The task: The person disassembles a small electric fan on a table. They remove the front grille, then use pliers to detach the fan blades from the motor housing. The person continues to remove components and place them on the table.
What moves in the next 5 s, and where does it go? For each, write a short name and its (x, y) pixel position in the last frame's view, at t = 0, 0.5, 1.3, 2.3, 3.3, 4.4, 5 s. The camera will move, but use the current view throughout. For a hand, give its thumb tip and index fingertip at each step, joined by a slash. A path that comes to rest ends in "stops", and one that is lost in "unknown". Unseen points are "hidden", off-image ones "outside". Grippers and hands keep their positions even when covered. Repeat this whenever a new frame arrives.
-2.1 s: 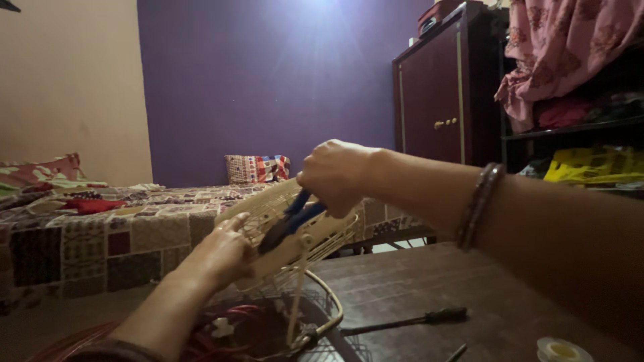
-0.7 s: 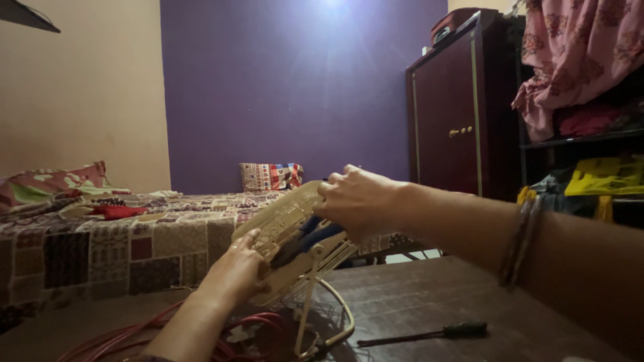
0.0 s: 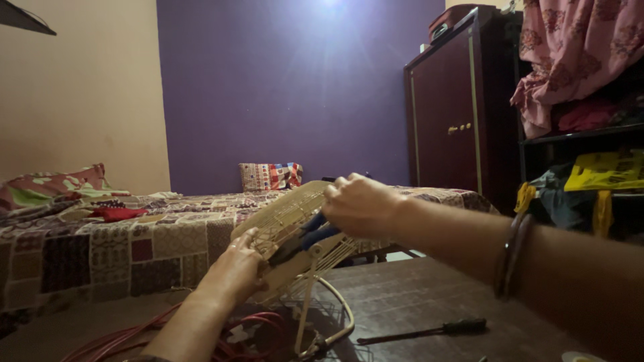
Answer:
blue-handled pliers: (305, 235) (306, 236) (318, 250) (339, 343) outside hidden hidden
small cream electric fan: (294, 252) (295, 253) (293, 253) (296, 252) (296, 252) (302, 241) (304, 241)
left hand: (264, 290)/(266, 274) (259, 286)/(254, 275) (240, 271)/(244, 276) (328, 347)/(323, 338) (329, 320)/(327, 307) (294, 255)/(281, 211) (288, 262)/(277, 211)
right hand: (337, 218)/(346, 205) (339, 223)/(355, 217) (353, 218)/(337, 202) (374, 345)/(376, 340) outside/(365, 358) (326, 234)/(316, 187) (329, 247)/(309, 199)

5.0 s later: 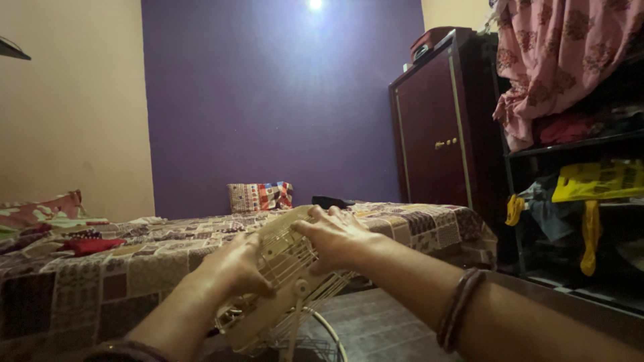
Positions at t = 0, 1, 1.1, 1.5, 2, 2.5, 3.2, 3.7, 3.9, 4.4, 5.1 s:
small cream electric fan: (288, 277) (278, 279) (277, 279) (278, 279) (277, 278) (278, 270) (274, 278) (267, 282) (267, 287) (272, 284) (272, 276)
left hand: (271, 300)/(258, 242) (270, 307)/(265, 261) (275, 314)/(261, 258) (266, 315)/(261, 263) (267, 312)/(261, 265) (277, 304)/(261, 239) (281, 275)/(291, 243) (311, 279)/(314, 265) (316, 302)/(319, 306) (322, 335)/(325, 326) (290, 293)/(301, 252)
right hand: (315, 281)/(293, 227) (299, 281)/(295, 255) (300, 283)/(295, 256) (300, 273)/(296, 252) (303, 260)/(297, 252) (337, 268)/(323, 245) (331, 276)/(331, 262) (331, 297)/(336, 291) outside/(347, 361) outside (385, 360)/outside

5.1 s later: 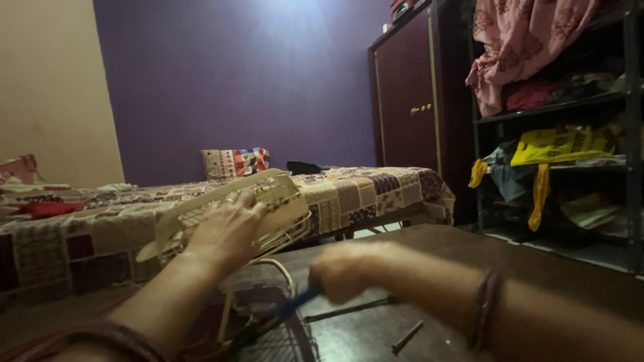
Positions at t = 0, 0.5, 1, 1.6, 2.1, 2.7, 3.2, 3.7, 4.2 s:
blue-handled pliers: (288, 309) (316, 198) (321, 178) (315, 176) (315, 178) (316, 182) (320, 185) (318, 187) (316, 196)
small cream electric fan: (231, 223) (233, 228) (238, 228) stops
left hand: (251, 239)/(263, 203) (253, 227)/(258, 208) (274, 236)/(261, 191) (267, 237)/(266, 193) (264, 228)/(265, 207) (260, 228)/(269, 213) (261, 223)/(268, 216) (263, 226)/(269, 212) (266, 231)/(272, 210)
right hand: (336, 293)/(325, 299) (357, 174)/(349, 169) (368, 157)/(355, 150) (362, 152)/(354, 145) (360, 154)/(352, 146) (362, 158)/(354, 152) (368, 160)/(363, 155) (365, 166)/(357, 157) (360, 189)/(356, 169)

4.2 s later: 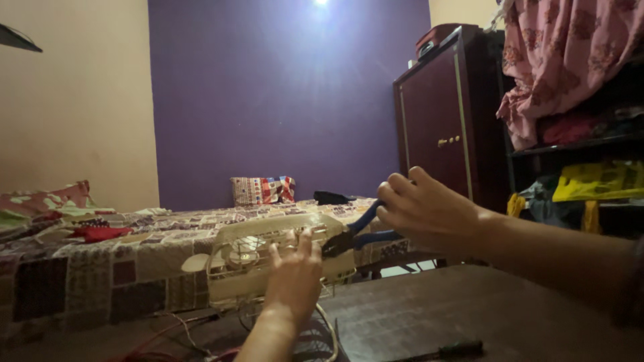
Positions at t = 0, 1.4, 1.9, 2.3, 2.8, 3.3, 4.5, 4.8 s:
right hand: (403, 228)/(398, 208) (398, 220)/(407, 207) (402, 217)/(395, 204) (408, 206)/(396, 189) (406, 213)/(399, 194) (406, 214)/(401, 195) (392, 217)/(408, 203) (395, 220)/(406, 203)

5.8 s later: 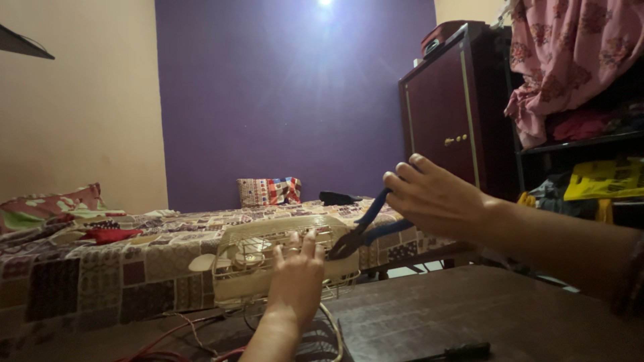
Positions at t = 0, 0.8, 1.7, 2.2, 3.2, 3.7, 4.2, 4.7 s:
blue-handled pliers: (365, 232) (364, 232) (364, 230) (365, 233) (388, 270) (383, 314) (355, 339) (363, 342)
left hand: (306, 265)/(314, 249) (306, 264)/(315, 248) (304, 263)/(311, 250) (305, 266)/(313, 247) (301, 272)/(309, 245) (301, 270)/(310, 241) (302, 267)/(310, 240) (300, 276)/(308, 232)
right hand: (399, 206)/(398, 192) (400, 211)/(403, 196) (405, 208)/(401, 198) (402, 220)/(403, 203) (421, 250)/(410, 235) (407, 317)/(413, 309) outside (318, 262)/(321, 226)

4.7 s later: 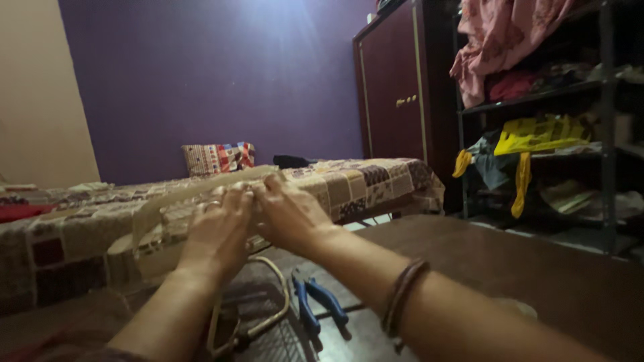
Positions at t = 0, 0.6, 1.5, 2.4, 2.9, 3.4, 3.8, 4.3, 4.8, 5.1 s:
left hand: (238, 238)/(245, 192) (254, 234)/(246, 188) (251, 235)/(252, 178) (250, 214)/(261, 201) (256, 223)/(261, 212) (254, 221)/(257, 205) (245, 216)/(258, 216) (252, 222)/(265, 193) (242, 223)/(253, 187) (255, 238)/(246, 186)
right hand: (255, 222)/(258, 185) (267, 235)/(260, 197) (286, 218)/(258, 202) (285, 223)/(287, 218) (282, 232)/(286, 223) (281, 228)/(288, 216) (283, 228)/(290, 215) (286, 231)/(293, 217) (283, 238)/(293, 217) (282, 234)/(284, 204)

